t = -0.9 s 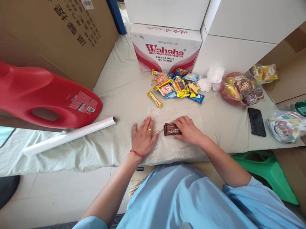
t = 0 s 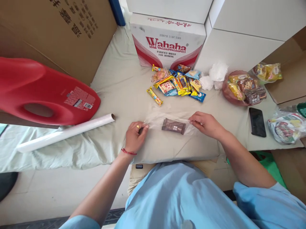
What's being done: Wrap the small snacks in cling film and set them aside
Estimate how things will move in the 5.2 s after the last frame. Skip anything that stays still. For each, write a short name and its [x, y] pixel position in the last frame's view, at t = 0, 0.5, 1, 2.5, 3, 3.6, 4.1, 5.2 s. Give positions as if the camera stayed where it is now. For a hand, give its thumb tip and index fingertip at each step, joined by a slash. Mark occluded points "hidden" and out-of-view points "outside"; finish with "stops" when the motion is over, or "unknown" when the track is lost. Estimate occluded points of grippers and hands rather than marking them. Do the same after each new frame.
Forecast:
brown snack packet: [174, 126] [174, 126] [172, 126] [172, 126] [171, 124] [166, 123] [168, 134] hidden
clear cling film sheet: [170, 122] [172, 120] [164, 119] [180, 127] [174, 124] [165, 123] [169, 134] hidden
left hand: [147, 126]/[147, 128] [163, 128]/[167, 123] [169, 128]/[173, 124] [174, 135]/[176, 123] [176, 135]/[178, 127] [157, 146]/[161, 146] [170, 135]/[167, 132] [145, 141]/[147, 136]
right hand: [192, 122]/[187, 122] [177, 106]/[177, 100] [172, 120]/[170, 122] [192, 122]/[195, 118] [179, 123]/[178, 124] [163, 128]/[163, 121] [175, 132]/[171, 126] unknown

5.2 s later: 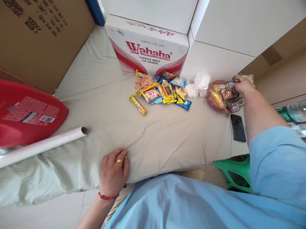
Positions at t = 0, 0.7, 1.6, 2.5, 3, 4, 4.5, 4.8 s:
clear cling film sheet: hidden hidden [188, 120] [160, 141] [158, 145] [158, 139] stops
left hand: [126, 157]/[129, 151] [125, 156]/[128, 151] [123, 159]/[126, 156] [154, 145]/[153, 146] [154, 146]/[153, 147] [151, 140]/[148, 144] [151, 142]/[144, 136] [159, 147]/[154, 144]

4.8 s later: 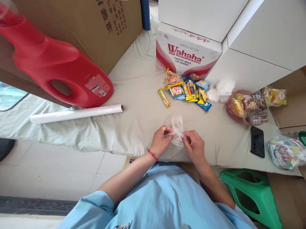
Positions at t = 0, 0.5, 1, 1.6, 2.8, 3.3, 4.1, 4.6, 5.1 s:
clear cling film sheet: [177, 130] [179, 135] [173, 137] [172, 132] [168, 141] [171, 134] [183, 138] stops
left hand: [176, 135]/[171, 132] [168, 131]/[167, 134] [161, 127]/[162, 137] [154, 123]/[157, 133] [163, 121]/[161, 128] [150, 119]/[149, 126] [163, 145]/[166, 145] [160, 145]/[158, 143] [174, 132]/[176, 120]
right hand: [184, 136]/[182, 136] [188, 136]/[191, 132] [193, 132]/[193, 129] [192, 134]/[192, 136] [181, 139]/[177, 129] [195, 121]/[194, 123] [205, 134]/[205, 136] [206, 131]/[205, 133] [205, 124]/[204, 126]

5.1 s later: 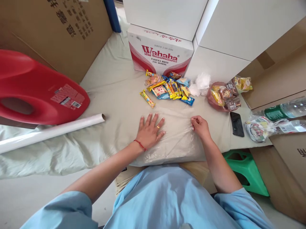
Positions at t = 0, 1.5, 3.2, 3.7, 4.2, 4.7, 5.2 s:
clear cling film sheet: [173, 137] [173, 131] stops
blue snack packet: [188, 101] [182, 137] [174, 129] stops
blue snack packet: [166, 79] [166, 79] hidden [173, 76] [179, 118] [171, 125] [173, 126]
right hand: [191, 118]/[191, 120] [180, 131]/[183, 136] unknown

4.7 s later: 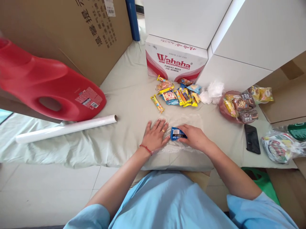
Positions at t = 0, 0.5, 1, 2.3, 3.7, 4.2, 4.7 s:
blue snack packet: [178, 132] [180, 133] [183, 133] [185, 134] [179, 134] [182, 134] [182, 134]
left hand: [170, 136]/[169, 124] [170, 136]/[168, 122] [171, 136]/[169, 123] [157, 141]/[168, 137] [157, 139]/[162, 132] [148, 156]/[163, 146] [154, 139]/[160, 135]
right hand: [180, 139]/[177, 128] [183, 140]/[178, 129] [186, 140]/[181, 130] [192, 167]/[191, 152] [180, 140]/[176, 129] [193, 167]/[190, 148] [197, 131]/[196, 133]

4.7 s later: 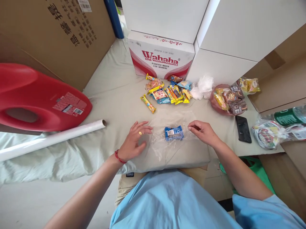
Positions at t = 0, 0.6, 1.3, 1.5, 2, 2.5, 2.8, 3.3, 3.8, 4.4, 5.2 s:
clear cling film sheet: [172, 130] [170, 126] [172, 124] [166, 126] [166, 131] [171, 133] [177, 128] [178, 132] [166, 130] [175, 122] [148, 140]
blue snack packet: [173, 134] [173, 134] [176, 133] [177, 134] [169, 133] [169, 134] [169, 128] [171, 130] [166, 131] [176, 124] [147, 142]
blue snack packet: [175, 132] [175, 132] [179, 131] [178, 132] [170, 131] [169, 132] [171, 127] [173, 129] [166, 129] [175, 123] [148, 139]
left hand: [146, 140]/[153, 136] [139, 127]/[135, 123] [174, 137]/[180, 132] [173, 136]/[179, 132] [149, 128]/[149, 124] [161, 132]/[159, 130] [172, 137]/[179, 132] [174, 142]/[179, 133] [175, 146]/[177, 137] [156, 147]/[159, 147] [152, 141]/[144, 135]
right hand: [189, 128]/[188, 129] [187, 123]/[187, 125] [175, 117]/[174, 118] [180, 130]/[179, 133] [176, 138]/[168, 133] [174, 139]/[165, 134] [177, 142]/[168, 139] [188, 132]/[187, 130] [170, 127]/[167, 129] [176, 126]/[173, 124] [215, 113]/[218, 106]

